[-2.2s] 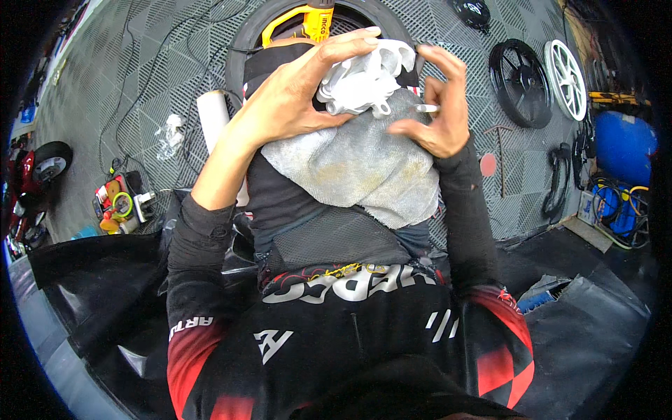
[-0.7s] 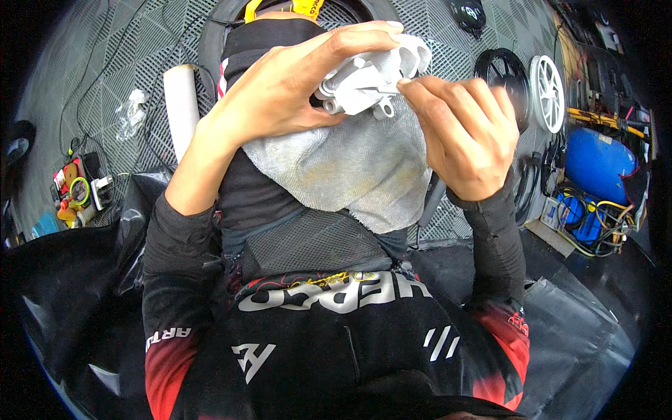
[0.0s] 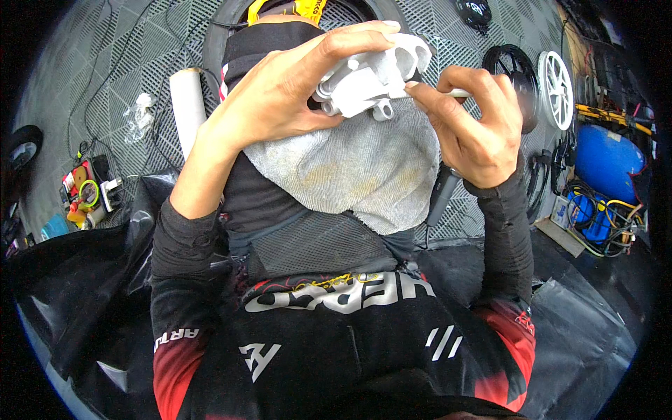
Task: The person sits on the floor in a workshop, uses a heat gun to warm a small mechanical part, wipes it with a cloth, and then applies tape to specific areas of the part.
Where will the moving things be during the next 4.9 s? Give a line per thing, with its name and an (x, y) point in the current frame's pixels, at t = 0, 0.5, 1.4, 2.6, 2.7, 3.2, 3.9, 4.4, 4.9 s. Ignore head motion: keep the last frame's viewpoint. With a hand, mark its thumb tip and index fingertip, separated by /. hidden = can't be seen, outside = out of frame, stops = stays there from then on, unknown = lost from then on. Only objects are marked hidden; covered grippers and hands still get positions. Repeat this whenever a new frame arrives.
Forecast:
white brake caliper: (372, 76) (373, 76) (373, 76) (374, 77) (372, 75) (358, 61) (361, 72) (367, 80) (374, 79)
slim white craft knife: (445, 93) (440, 93) (433, 90) (433, 90) (431, 89) (422, 84) (399, 85) (406, 101) (415, 101)
left hand: (339, 109)/(389, 44) (340, 110)/(388, 50) (343, 109)/(389, 46) (344, 111)/(391, 49) (341, 107)/(385, 42) (329, 104)/(349, 22) (324, 114)/(339, 100) (334, 116)/(337, 104) (329, 119)/(333, 105)
right hand: (435, 110)/(415, 88) (425, 112)/(406, 92) (427, 116)/(409, 95) (427, 115)/(408, 93) (426, 115)/(408, 94) (420, 84)/(409, 70) (415, 89)/(407, 76) (428, 99)/(419, 86) (434, 110)/(411, 89)

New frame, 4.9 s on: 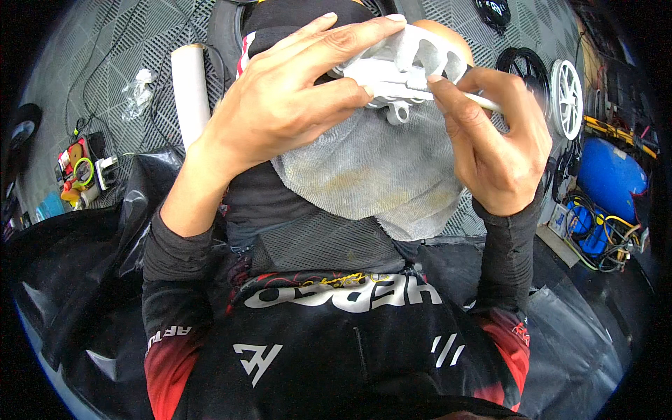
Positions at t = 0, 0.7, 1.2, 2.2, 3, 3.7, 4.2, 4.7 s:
white brake caliper: (399, 68) (389, 68) (385, 66) (384, 65) (378, 67) stops
slim white craft knife: (441, 97) (435, 89) (426, 89) (417, 98) (419, 93) (422, 94) (423, 90) (438, 106)
left hand: (345, 106)/(352, 91) (339, 105)/(346, 89) (338, 97)/(343, 84) (338, 95)/(350, 77) (332, 95)/(331, 86) (331, 105)/(332, 67) (321, 104)/(342, 81) (314, 104)/(344, 76)
right hand: (458, 108)/(440, 84) (440, 103)/(424, 77) (432, 103)/(416, 82) (419, 113)/(410, 97) (427, 115)/(404, 94) (413, 117)/(403, 91) (421, 108)/(404, 81) (455, 123)/(451, 104)

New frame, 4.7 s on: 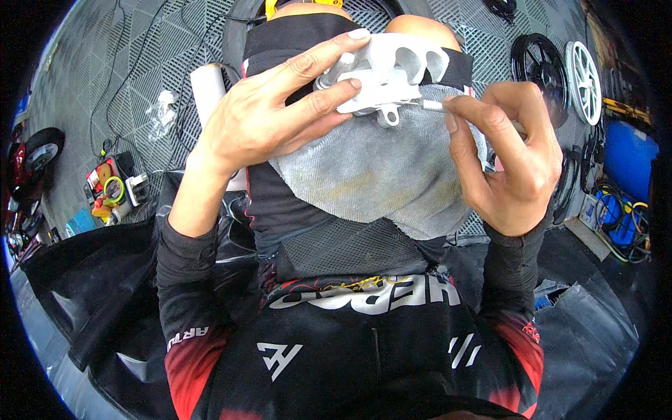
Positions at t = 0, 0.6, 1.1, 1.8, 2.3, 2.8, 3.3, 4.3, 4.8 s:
slim white craft knife: (446, 106) (431, 99) (436, 93) (441, 89) (447, 94) (445, 94) (438, 97) (441, 100) (453, 95)
left hand: (329, 115)/(352, 86) (339, 116)/(347, 81) (340, 114)/(357, 77) (341, 112)/(356, 79) (340, 114)/(356, 83) (338, 114)/(355, 81) (339, 114)/(354, 81) (333, 117)/(354, 96) (331, 122)/(347, 106)
right hand: (466, 122)/(458, 103) (426, 126)/(409, 94) (439, 110)/(404, 86) (438, 107)/(410, 84) (440, 108)/(413, 87) (438, 109)/(413, 88) (437, 105)/(415, 87) (430, 107)/(421, 91) (423, 106)/(410, 88)

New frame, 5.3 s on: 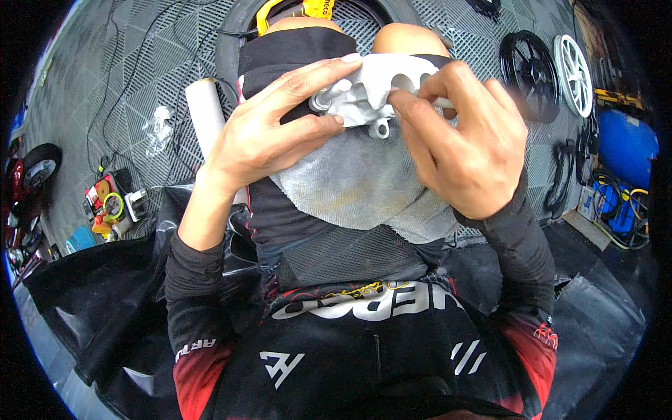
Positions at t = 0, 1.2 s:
slim white craft knife: (440, 102) (458, 40)
left hand: (328, 134)/(339, 120) (344, 150)/(345, 125)
right hand: (415, 116)/(401, 98) (437, 57)/(426, 28)

